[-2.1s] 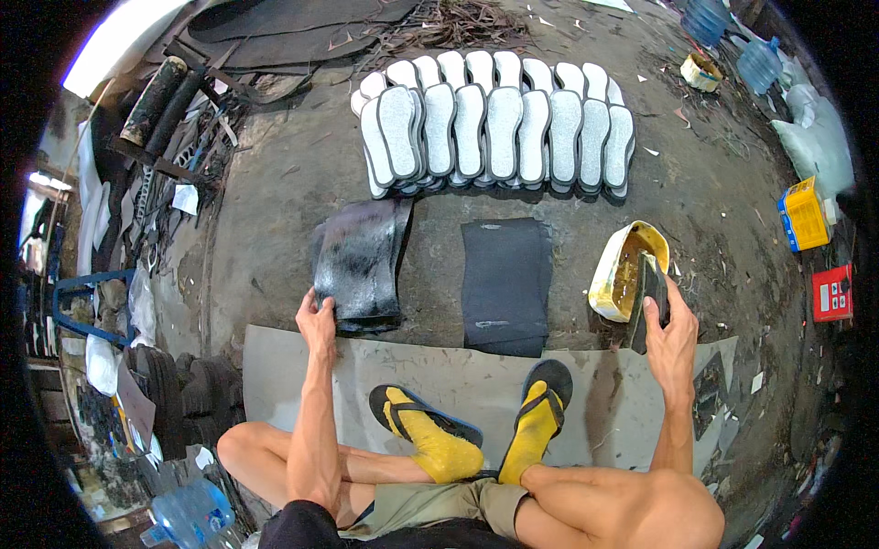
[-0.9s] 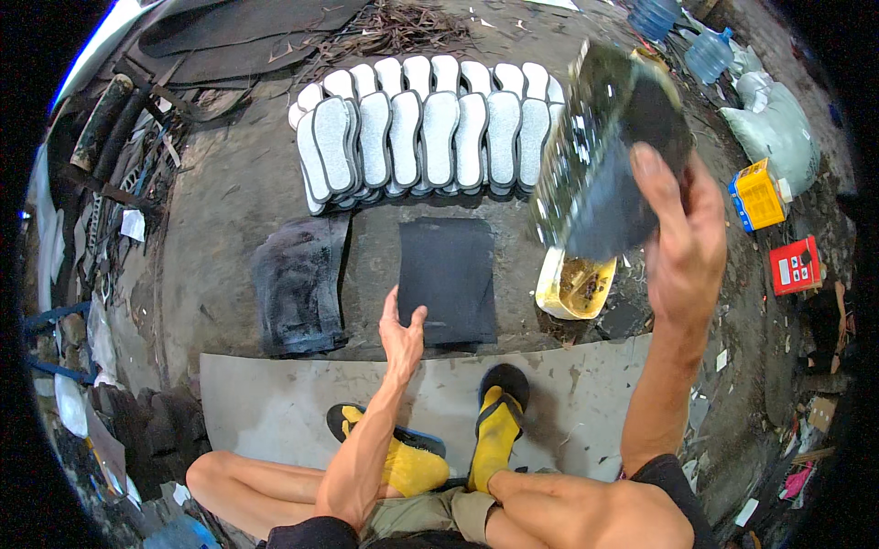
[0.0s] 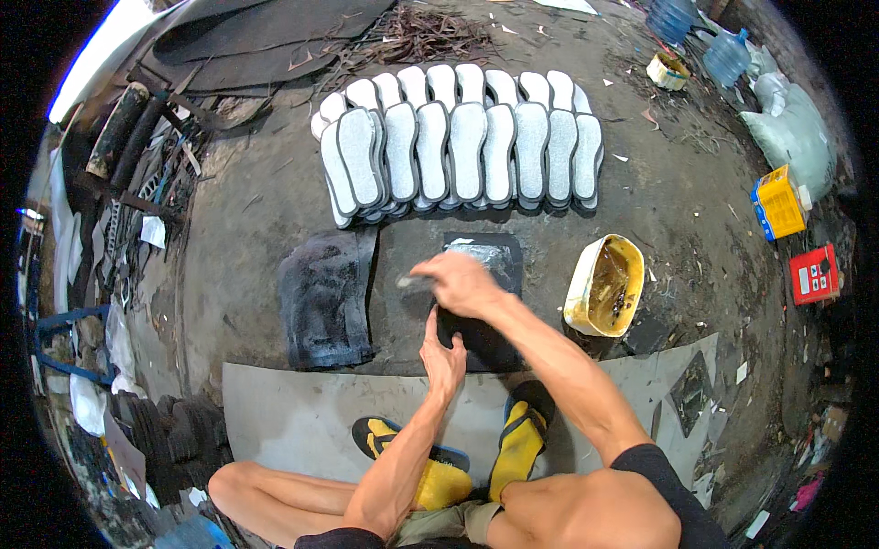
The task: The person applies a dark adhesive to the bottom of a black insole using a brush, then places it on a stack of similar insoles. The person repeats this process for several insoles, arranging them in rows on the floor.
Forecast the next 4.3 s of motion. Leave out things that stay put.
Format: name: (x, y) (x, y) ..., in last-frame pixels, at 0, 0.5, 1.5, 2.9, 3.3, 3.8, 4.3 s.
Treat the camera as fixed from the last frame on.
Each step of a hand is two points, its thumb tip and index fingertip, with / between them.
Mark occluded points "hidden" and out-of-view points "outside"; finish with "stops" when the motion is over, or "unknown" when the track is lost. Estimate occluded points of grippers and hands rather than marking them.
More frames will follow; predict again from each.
glue scraper: (416, 280) (459, 274) (498, 308) (605, 339) (609, 317) (625, 267) (609, 268)
black rubber sheet: (481, 302) (472, 302) (478, 291) (493, 285) (355, 291) (326, 300) (326, 300)
left hand: (457, 335)/(436, 309) (467, 354)/(454, 360) (451, 339)/(436, 330) (470, 322)/(454, 309) (330, 329)/(314, 308) (449, 316)/(416, 292) (470, 319)/(431, 299)
right hand: (446, 283)/(426, 271) (484, 275)/(463, 270) (515, 313)/(503, 300) (613, 350)/(615, 326) (615, 320)/(621, 294) (630, 265)/(636, 245) (615, 269)/(624, 257)

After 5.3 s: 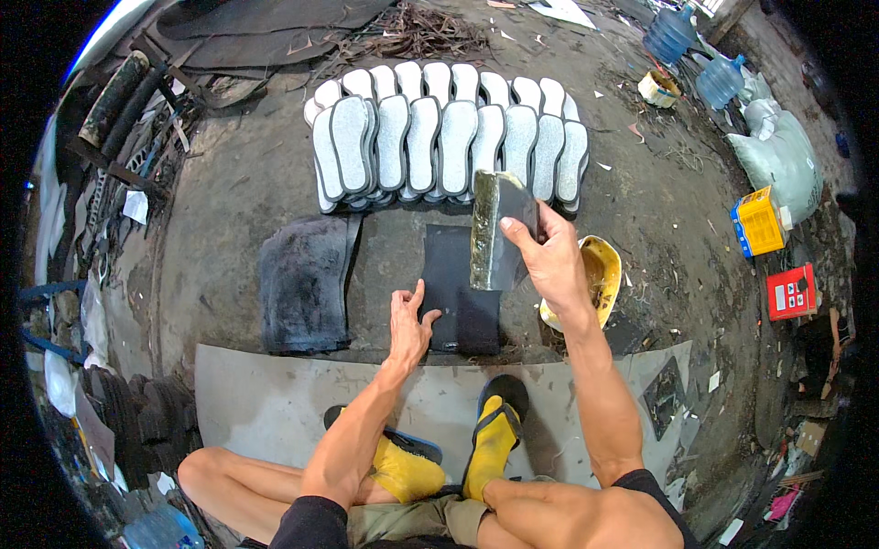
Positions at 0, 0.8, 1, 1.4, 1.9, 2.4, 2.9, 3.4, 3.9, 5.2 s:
glue scraper: (500, 231) (483, 264) (479, 283) (398, 273) (423, 301) (479, 261) (469, 349) (417, 289) (451, 322) (505, 267)
black rubber sheet: (460, 288) (456, 289) (458, 289) (463, 286) (460, 292) (456, 285) (462, 280) (469, 276) (306, 282) (306, 282)
left hand: (435, 315)/(419, 284) (433, 312)/(421, 294) (434, 315)/(421, 293) (438, 324)/(426, 291) (439, 342)/(434, 324) (434, 328)/(432, 312) (425, 324)/(423, 314) (441, 320)/(434, 318) (411, 301)/(413, 296) (442, 309)/(415, 288)
right hand: (505, 216)/(503, 201) (488, 257)/(496, 237) (488, 273)/(494, 254) (419, 268)/(406, 258) (448, 291)/(427, 290) (496, 270)/(482, 256) (487, 340)/(471, 330) (441, 285)/(424, 279) (469, 331)/(458, 315) (510, 258)/(508, 242)

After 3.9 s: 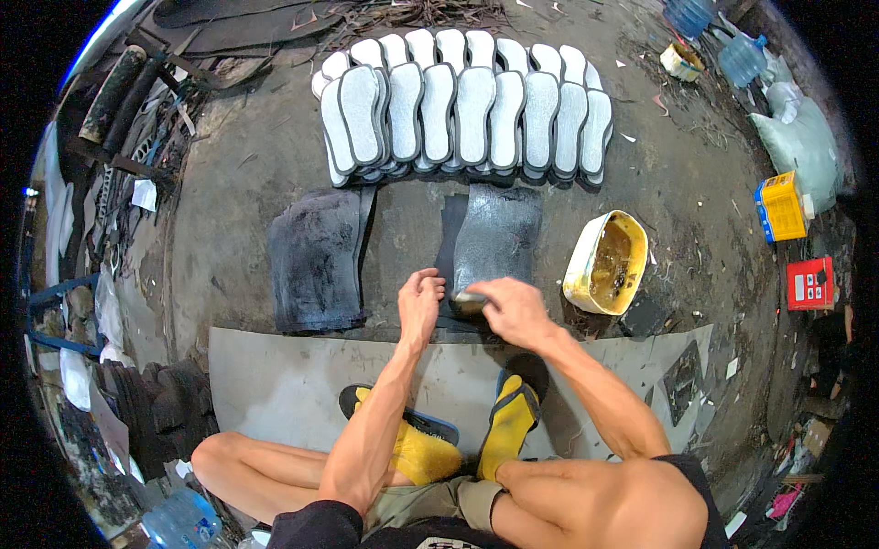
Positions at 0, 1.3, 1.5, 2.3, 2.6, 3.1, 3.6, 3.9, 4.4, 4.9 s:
glue scraper: (470, 298) (526, 241) (522, 240) (420, 227) (440, 246) (498, 246) (489, 314) (485, 234) (462, 257) (606, 238)
left hand: (428, 276)/(430, 270) (461, 283)/(432, 262) (459, 291)/(433, 268) (457, 294)/(448, 260) (456, 310)/(450, 297) (444, 306)/(440, 285) (439, 309)/(432, 282) (449, 311)/(437, 291) (440, 312)/(441, 288) (461, 295)/(432, 276)
right hand: (489, 307)/(477, 291) (532, 232)/(529, 214) (525, 229)/(529, 214) (448, 236)/(430, 220) (467, 246)/(449, 238) (518, 254)/(508, 237) (505, 310)/(495, 299) (491, 244)/(484, 231) (481, 263)/(477, 254) (599, 265)/(605, 232)

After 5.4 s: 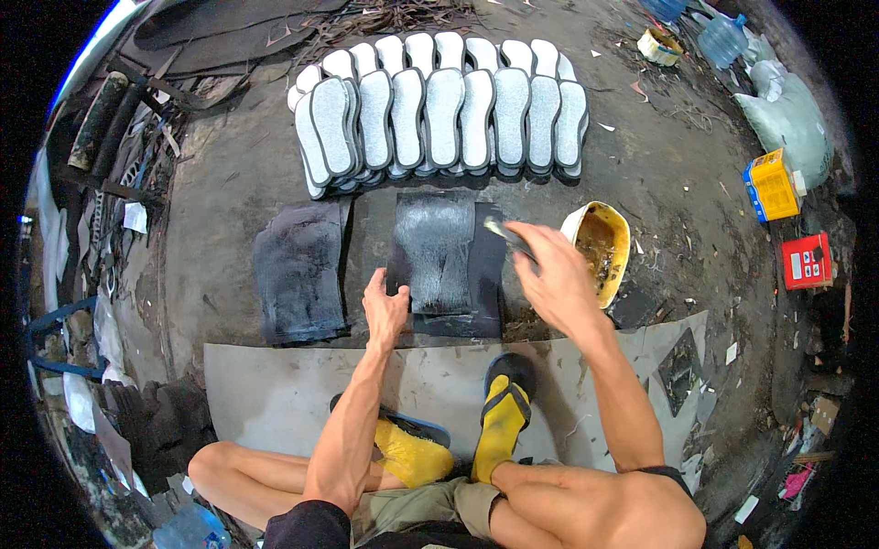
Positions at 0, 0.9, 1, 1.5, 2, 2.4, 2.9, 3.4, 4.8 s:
glue scraper: (511, 239) (516, 267) (520, 244) (433, 273) (595, 261) (596, 238) (567, 349) (474, 257) (472, 210)
black rubber sheet: (435, 255) (445, 265) (458, 282) (463, 288) (305, 267) (301, 273) stops
left hand: (404, 286)/(395, 272) (413, 305)/(402, 279) (425, 320)/(413, 293) (435, 328)/(425, 301) (272, 313)/(248, 299) (437, 305)/(399, 281) (436, 297)/(417, 286) (441, 296)/(417, 272) (438, 311)/(423, 299)
right hand: (526, 261)/(518, 232) (525, 280)/(512, 253) (527, 259)/(516, 233) (456, 280)/(443, 261) (609, 270)/(614, 245) (599, 236)/(606, 225) (585, 325)/(581, 313) (480, 246)/(486, 224) (499, 226)/(478, 213)

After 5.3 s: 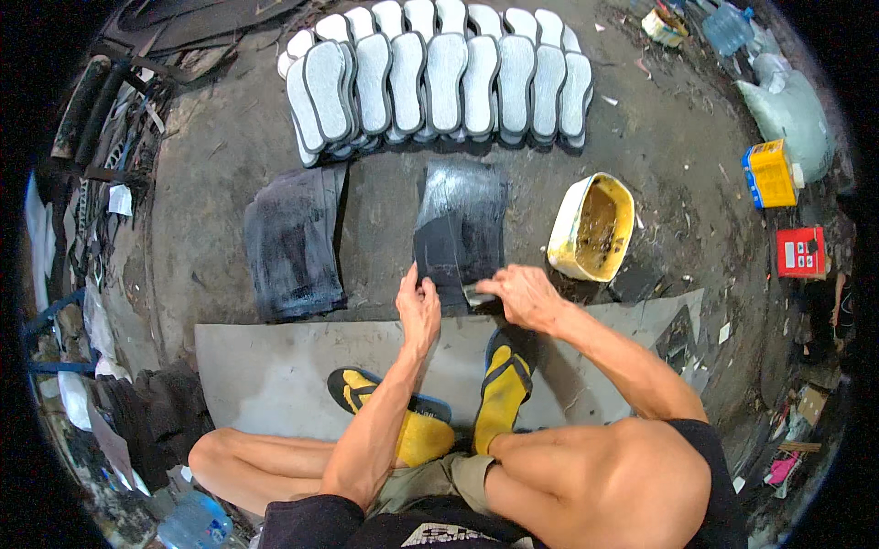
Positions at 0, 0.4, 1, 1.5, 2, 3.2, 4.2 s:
glue scraper: (478, 294) (415, 264) (449, 265) (595, 272) (582, 260) (588, 208) (604, 290)
black rubber sheet: (460, 233) (466, 222) (468, 217) (470, 210) (295, 245) stops
left hand: (427, 278)/(417, 261) (436, 278)/(428, 266) (405, 261)/(412, 252) (440, 239)/(431, 223) (260, 300)/(241, 300) (422, 308)/(396, 294) (446, 260)/(415, 242)
right hand: (505, 283)/(482, 274) (441, 243)/(419, 238) (477, 270)/(461, 254) (604, 288)/(607, 265) (585, 260)/(588, 232) (593, 205)/(593, 179) (623, 274)/(624, 267)

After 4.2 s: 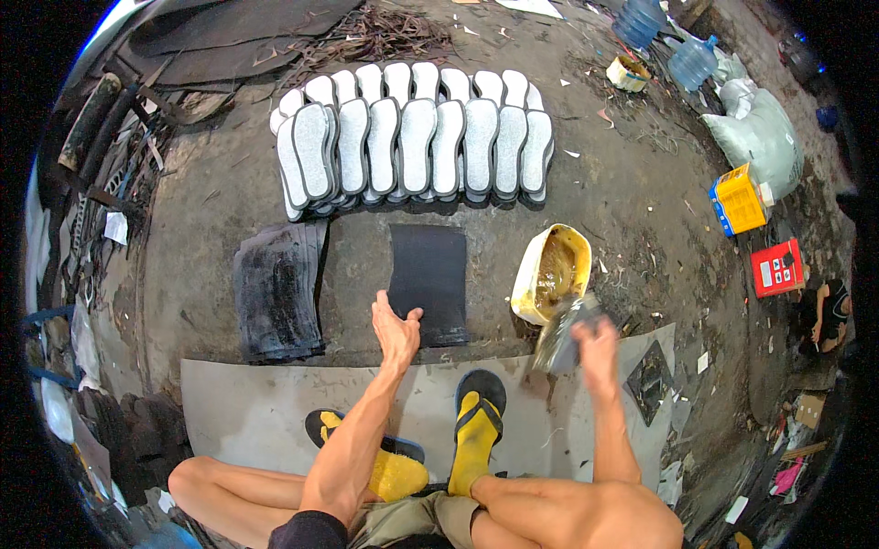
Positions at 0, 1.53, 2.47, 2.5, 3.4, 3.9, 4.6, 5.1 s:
glue scraper: (567, 334) (398, 250) (418, 252) (419, 263) (402, 264) (483, 277) (507, 277) (459, 262)
black rubber sheet: (429, 283) (411, 287) (415, 279) (414, 280) (423, 277) (429, 269) (286, 279) (278, 294)
left hand: (417, 312)/(388, 296) (405, 323)/(394, 320) (384, 322)/(373, 311) (385, 322)/(372, 309) (396, 324)/(380, 306) (396, 297)/(376, 293) (264, 326)/(256, 311) (411, 310)/(374, 294)
right hand: (584, 317)/(586, 310) (412, 255)/(399, 247) (437, 247)/(422, 240) (438, 259)/(423, 252) (418, 260)/(403, 252) (484, 271)/(484, 248) (512, 273)/(510, 255) (465, 253)/(466, 241)

